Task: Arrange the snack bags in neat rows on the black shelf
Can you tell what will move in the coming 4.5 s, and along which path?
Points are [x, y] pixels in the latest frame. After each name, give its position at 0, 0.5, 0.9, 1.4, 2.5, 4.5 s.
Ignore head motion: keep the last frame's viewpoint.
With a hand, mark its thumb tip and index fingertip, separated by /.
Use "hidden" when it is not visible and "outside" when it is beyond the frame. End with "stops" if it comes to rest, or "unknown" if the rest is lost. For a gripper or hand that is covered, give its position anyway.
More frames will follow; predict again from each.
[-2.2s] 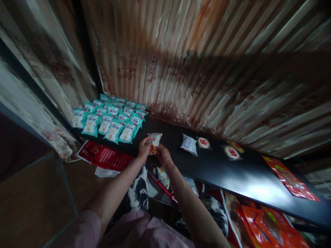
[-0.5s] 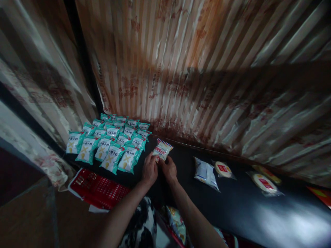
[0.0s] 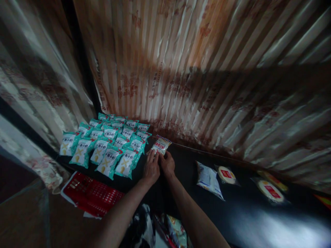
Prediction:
white and orange snack bag with striped edges: [160, 147] [157, 143] [156, 140] [155, 140] stops
left hand: [156, 163]/[158, 153] [155, 159]/[157, 148] [154, 160]/[154, 148] [154, 159]/[154, 147] [170, 225]/[174, 216] outside
right hand: [161, 153]/[163, 151] [159, 148]/[162, 146] [158, 146]/[159, 144] [156, 146]/[160, 142] [172, 215]/[163, 204] outside

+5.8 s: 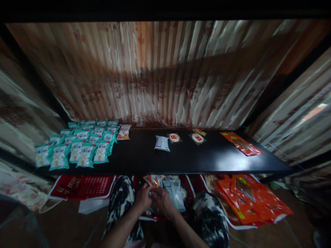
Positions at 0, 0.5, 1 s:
left hand: [151, 196]/[154, 189] [146, 189]/[145, 182] [159, 190]/[155, 184]
right hand: [155, 194]/[151, 194] [175, 185]/[175, 183] [170, 188]/[170, 180]

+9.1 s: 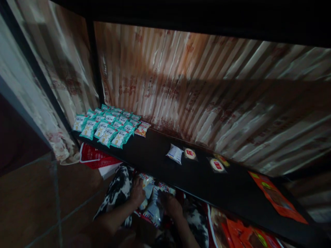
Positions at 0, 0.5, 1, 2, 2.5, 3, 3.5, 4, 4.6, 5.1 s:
white and orange snack bag with striped edges: hidden hidden hidden [150, 191] [148, 204] [151, 209] [153, 179] [155, 172] [156, 166] [152, 164]
left hand: [141, 192]/[143, 181] [142, 187]/[144, 176] [144, 185]/[144, 175] [147, 197]/[148, 187] [142, 197]/[144, 191] [143, 197]/[145, 193] [150, 184]/[147, 175] [149, 174]/[150, 168] [150, 170]/[150, 164] [147, 166]/[147, 161]
right hand: [163, 199]/[162, 196] [157, 188]/[155, 181] [149, 184]/[149, 178] [151, 191]/[152, 189] [151, 198]/[152, 193] [154, 206]/[155, 194] [157, 188]/[159, 177] [156, 178]/[160, 169] [159, 172]/[159, 168] [155, 168]/[155, 165]

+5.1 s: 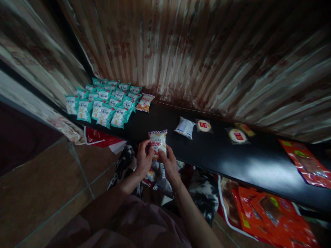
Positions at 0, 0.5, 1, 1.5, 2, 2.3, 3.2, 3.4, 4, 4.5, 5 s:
white and orange snack bag with striped edges: [158, 143] [156, 141] [151, 145] [149, 147] [149, 148] [150, 149] [153, 151] [154, 151] [153, 150] [155, 150] [157, 151]
left hand: [151, 147]/[151, 141] [151, 145]/[150, 139] [152, 146]/[149, 141] [150, 146]/[150, 146] [147, 145]/[149, 144] [147, 146]/[150, 145] [149, 144]/[153, 146] [149, 146]/[152, 147] [149, 146]/[151, 147] [146, 149]/[150, 146] [147, 154]/[152, 151]
right hand: [160, 149]/[161, 144] [156, 148]/[160, 141] [150, 154]/[155, 143] [146, 161]/[150, 148] [155, 155]/[158, 147] [156, 154]/[156, 150] [161, 157]/[160, 153] [163, 159]/[164, 153] [162, 158]/[159, 151] [157, 157]/[159, 149] [153, 159]/[154, 153]

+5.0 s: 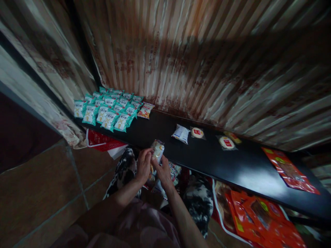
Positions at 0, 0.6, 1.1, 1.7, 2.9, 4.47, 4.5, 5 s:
white and orange snack bag with striped edges: [157, 152] [152, 149] [149, 143] [146, 135] [145, 122] [146, 113] stops
left hand: [149, 153]/[153, 151] [144, 154]/[145, 149] [142, 147]/[141, 146] [139, 140]/[137, 137] [140, 132]/[140, 126] [142, 123]/[143, 118] stops
right hand: [153, 157]/[154, 153] [150, 155]/[152, 151] [149, 146]/[149, 144] [144, 140]/[146, 138] [145, 128]/[147, 126] [145, 118]/[149, 115] stops

